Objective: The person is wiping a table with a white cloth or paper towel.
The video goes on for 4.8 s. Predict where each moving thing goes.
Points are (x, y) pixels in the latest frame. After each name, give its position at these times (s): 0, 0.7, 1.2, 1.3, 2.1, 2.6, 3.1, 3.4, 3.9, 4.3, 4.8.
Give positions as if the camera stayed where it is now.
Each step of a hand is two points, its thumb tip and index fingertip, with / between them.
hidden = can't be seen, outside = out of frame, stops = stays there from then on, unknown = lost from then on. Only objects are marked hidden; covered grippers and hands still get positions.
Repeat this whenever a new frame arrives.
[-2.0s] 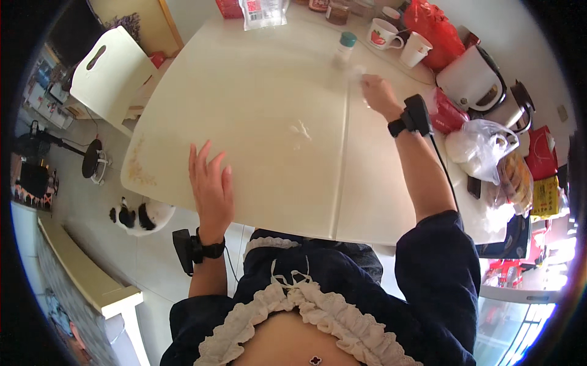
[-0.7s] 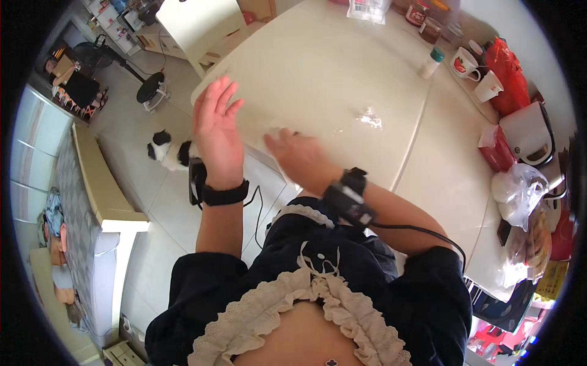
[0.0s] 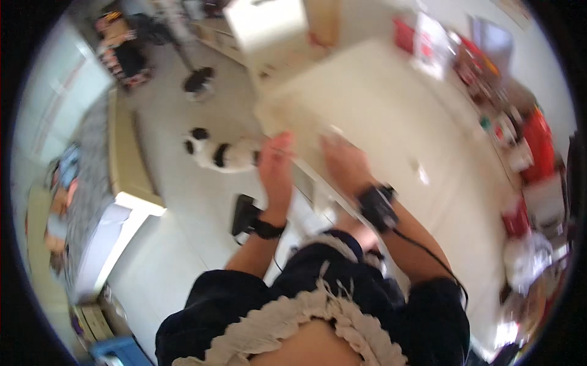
crumpled white paper towel: (334, 133) (414, 152) (419, 150) (420, 150) (428, 147) (433, 145) (267, 108) (306, 125) (373, 128) (317, 95) (399, 134)
left hand: (284, 146)/(288, 137) (413, 123)/(414, 115) (445, 132)/(451, 133) (445, 135)/(447, 131) (435, 107)/(441, 112) (435, 152)/(437, 138) (266, 107)/(266, 100) (310, 133)/(312, 129) (368, 140)/(373, 135) (323, 102)/(320, 104) (400, 140)/(393, 139)
right hand: (333, 155)/(327, 141) (422, 162)/(419, 159) (443, 148)/(444, 145) (446, 147)/(447, 142) (429, 154)/(433, 133) (433, 156)/(441, 135) (478, 140)/(475, 131) (464, 144)/(459, 142) (458, 156)/(454, 156) (454, 153)/(451, 153) (452, 150)/(450, 150)

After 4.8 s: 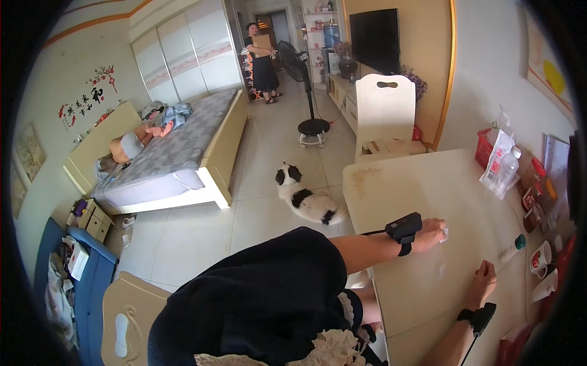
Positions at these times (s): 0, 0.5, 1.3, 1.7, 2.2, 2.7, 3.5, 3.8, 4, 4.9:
crumpled white paper towel: (444, 232) (440, 236) (443, 236) (445, 236) (444, 237) (445, 239) (447, 240) (446, 242) (446, 241) (439, 246)
left hand: (443, 238)/(438, 236) (438, 242)/(435, 240) (440, 243)/(437, 242) (440, 245)/(437, 242) (442, 245)/(438, 242) (442, 245)/(437, 243) (442, 244)/(437, 242) (438, 247)/(436, 246) (440, 246)/(437, 245) (432, 251)/(438, 251)

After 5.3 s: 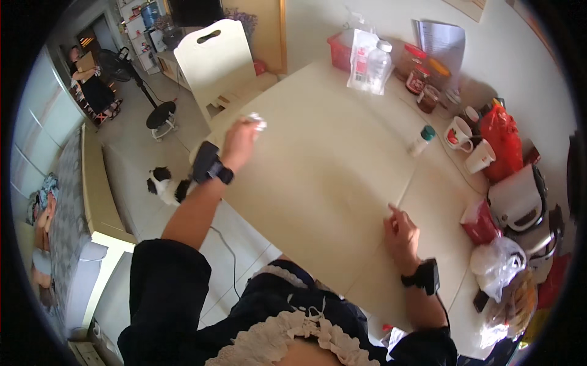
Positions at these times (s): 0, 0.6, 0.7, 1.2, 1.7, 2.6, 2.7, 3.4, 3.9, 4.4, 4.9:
crumpled white paper towel: (257, 122) (330, 103) (345, 119) (314, 136) (310, 150) (436, 187) (451, 186) (372, 193) (377, 115) (353, 173) (331, 109)
left hand: (256, 132)/(262, 125) (328, 109)/(330, 110) (344, 126)/(346, 126) (307, 142)/(309, 141) (306, 156)/(311, 153) (305, 146)/(306, 139) (313, 147)/(315, 142) (304, 146)/(305, 143) (304, 156)/(307, 152) (302, 148)/(302, 145) (313, 172)/(315, 164)
right hand: (388, 219)/(392, 204) (380, 230)/(379, 226) (382, 228)/(380, 224) (387, 218)/(386, 216) (378, 218)/(378, 215) (435, 178)/(438, 168) (451, 183)/(452, 177) (377, 192)/(366, 181) (382, 115)/(375, 114) (367, 181)/(356, 174) (337, 104)/(327, 103)

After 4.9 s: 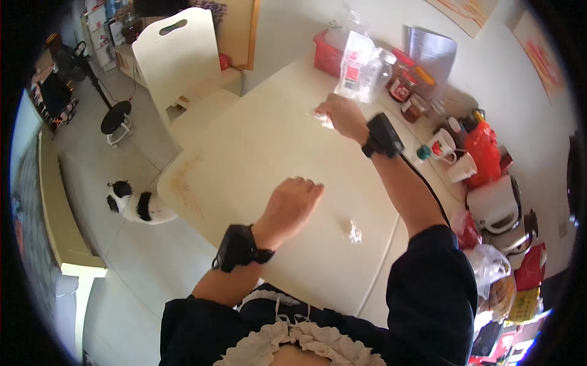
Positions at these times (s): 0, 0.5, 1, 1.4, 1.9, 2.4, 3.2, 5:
crumpled white paper towel: (323, 119) (285, 108) (334, 208) (363, 181) (385, 231) (350, 205) (336, 215) (442, 289)
left hand: (315, 198)/(318, 191) (309, 196)/(315, 186) (294, 167)/(298, 161) (299, 171)/(302, 166) (301, 172)/(305, 168) (306, 170)/(307, 166) (302, 170)/(304, 168) (302, 176)/(306, 171)
right hand: (330, 114)/(319, 112) (299, 107)/(285, 108) (352, 209)/(335, 209) (373, 179)/(362, 171) (388, 235)/(385, 225) (351, 209)/(351, 205) (346, 217)/(335, 213) (444, 291)/(448, 278)

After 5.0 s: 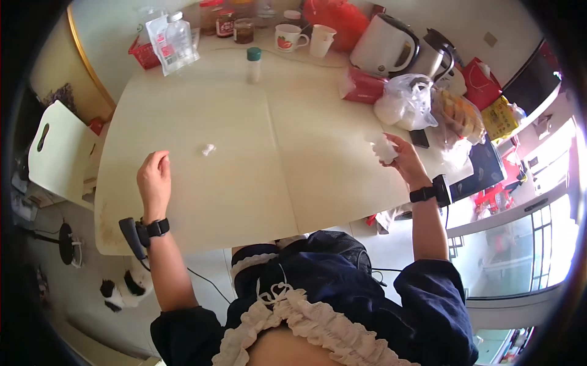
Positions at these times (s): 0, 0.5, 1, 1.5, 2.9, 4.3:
crumpled white paper towel: (384, 149) (386, 147) (386, 143) (406, 159) (248, 113) hidden
left hand: (167, 156)/(167, 151) (166, 157)/(166, 152) (164, 157)/(165, 153) (169, 155)/(168, 151) (175, 158)/(174, 153) (181, 154)/(179, 155)
right hand: (388, 149)/(382, 135) (377, 179)/(383, 157) (374, 152)/(379, 149) (395, 165)/(395, 159) (258, 121)/(252, 118) (280, 71)/(278, 66)

